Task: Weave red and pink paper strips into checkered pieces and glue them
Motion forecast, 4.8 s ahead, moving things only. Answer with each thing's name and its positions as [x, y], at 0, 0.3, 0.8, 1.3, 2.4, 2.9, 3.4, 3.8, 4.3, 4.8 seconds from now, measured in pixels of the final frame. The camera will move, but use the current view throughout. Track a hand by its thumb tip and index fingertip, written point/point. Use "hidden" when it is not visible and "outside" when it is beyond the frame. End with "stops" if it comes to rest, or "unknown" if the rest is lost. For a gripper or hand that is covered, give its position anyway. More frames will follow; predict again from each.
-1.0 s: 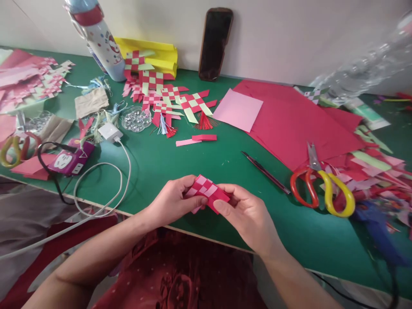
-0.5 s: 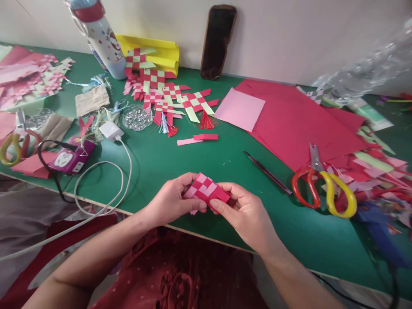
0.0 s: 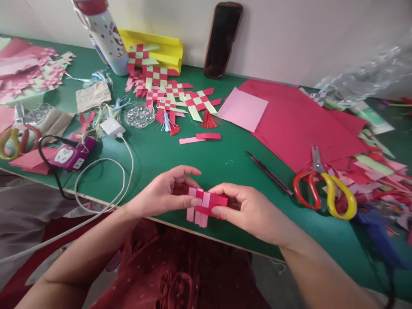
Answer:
red and pink woven paper piece: [203, 204] [199, 210] [196, 203] [189, 187] [189, 189] [186, 184] [187, 183] [187, 184] [188, 184] [191, 190]
left hand: [198, 203]/[199, 175] [199, 219]/[206, 189] [200, 207]/[201, 188] [191, 189]/[188, 170] [191, 191]/[190, 174] [190, 187]/[187, 172] [187, 186]/[185, 170] [188, 187]/[187, 171] [191, 188]/[189, 171] [193, 194]/[191, 176]
right hand: [211, 207]/[204, 201] [209, 211]/[206, 214] [203, 196]/[192, 193] [210, 191]/[212, 191] [199, 184]/[207, 198] [194, 199]/[197, 210] [205, 190]/[209, 201] [201, 192]/[208, 176] [197, 192]/[197, 190] [191, 199]/[207, 162]

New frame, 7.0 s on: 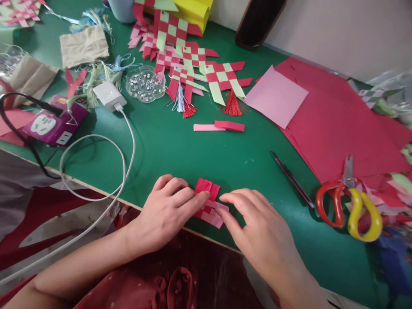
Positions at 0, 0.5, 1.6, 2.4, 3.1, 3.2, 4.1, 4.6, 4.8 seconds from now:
left hand: [196, 202]/[207, 193] [198, 204]/[207, 196] [197, 203]/[203, 196] [197, 201]/[201, 193] [197, 201]/[202, 197] stops
right hand: [220, 206]/[220, 203] [211, 209]/[211, 215] [215, 196]/[213, 198] [216, 217]/[207, 219] [216, 199]/[212, 201] [216, 195]/[212, 193] [211, 209]/[207, 212] [212, 199]/[210, 202] [209, 193]/[210, 196]

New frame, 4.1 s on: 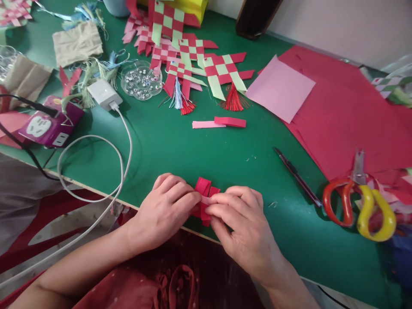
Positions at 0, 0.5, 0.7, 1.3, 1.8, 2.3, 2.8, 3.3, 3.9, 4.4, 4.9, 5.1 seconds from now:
red and pink woven paper piece: [204, 202] [204, 201] [204, 202] [207, 204] [208, 205] [209, 205] [207, 202] [207, 201] [206, 205] [212, 206] stops
left hand: [196, 201]/[201, 200] [198, 202]/[202, 198] [197, 204]/[201, 200] [196, 203]/[204, 202] [208, 236]/[203, 201] [204, 229]/[203, 203] [199, 241]/[209, 221] [198, 238]/[209, 221] [200, 192]/[221, 194] [206, 208]/[224, 189] [205, 217]/[226, 189] [198, 203]/[213, 194]
right hand: [212, 209]/[207, 213] [212, 199]/[211, 202] [210, 192]/[210, 196] [226, 207]/[226, 203] [218, 227]/[219, 210] [220, 220]/[222, 206] [228, 232]/[221, 225] [215, 241]/[210, 218] [214, 244]/[212, 221] [222, 242]/[220, 217] [224, 235]/[218, 216] [229, 236]/[222, 217]

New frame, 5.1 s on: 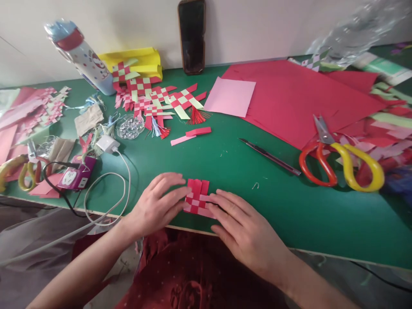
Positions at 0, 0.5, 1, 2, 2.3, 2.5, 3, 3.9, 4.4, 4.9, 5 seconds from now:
left hand: [186, 200]/[193, 189] [192, 207]/[195, 202] [199, 230]/[206, 213] [222, 270]/[222, 226] [222, 269]/[222, 226] [221, 266]/[223, 226] [217, 259]/[223, 226] [212, 259]/[219, 228] [198, 225]/[202, 210] [200, 229]/[209, 209] [200, 229]/[208, 209]
right hand: [216, 221]/[207, 207] [208, 207]/[207, 200] [224, 209]/[215, 204] [198, 181]/[186, 170] [200, 179]/[188, 166] [210, 188]/[198, 169] [213, 190]/[201, 169] [215, 185]/[205, 174] [224, 204]/[212, 196] stops

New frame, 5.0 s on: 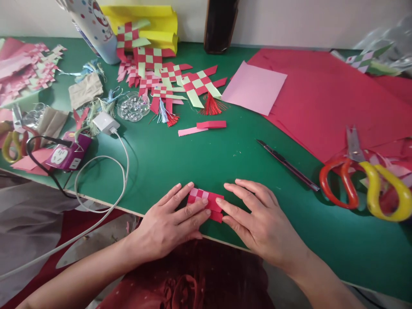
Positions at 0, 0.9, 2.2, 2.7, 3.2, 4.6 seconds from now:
left hand: [198, 230]/[211, 212] [199, 230]/[209, 212] [197, 230]/[208, 215] [196, 230]/[209, 214] [196, 231]/[208, 215] [184, 242]/[199, 232]
right hand: [227, 213]/[217, 202] [226, 214]/[220, 196] [225, 214]/[217, 199] [221, 220]/[214, 206] [222, 221]/[214, 206] [225, 230]/[216, 213]

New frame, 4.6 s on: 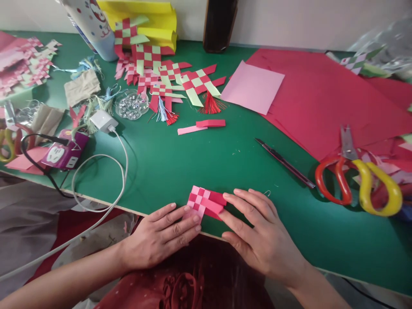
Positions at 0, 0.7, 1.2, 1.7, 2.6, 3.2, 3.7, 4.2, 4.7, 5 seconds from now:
left hand: [184, 240]/[199, 230] [183, 241]/[200, 229] [182, 241]/[200, 230] [183, 241]/[200, 231] [183, 233]/[199, 226] [195, 223]/[208, 211] [197, 221]/[209, 206] [197, 221]/[209, 205] stops
right hand: [224, 227]/[216, 210] [202, 235]/[199, 206] [212, 233]/[208, 207] [195, 213]/[188, 194] [227, 219]/[218, 197] [226, 221]/[218, 205] [224, 199]/[222, 197] [222, 197]/[219, 193] [222, 195]/[221, 199] [215, 206]/[210, 195]

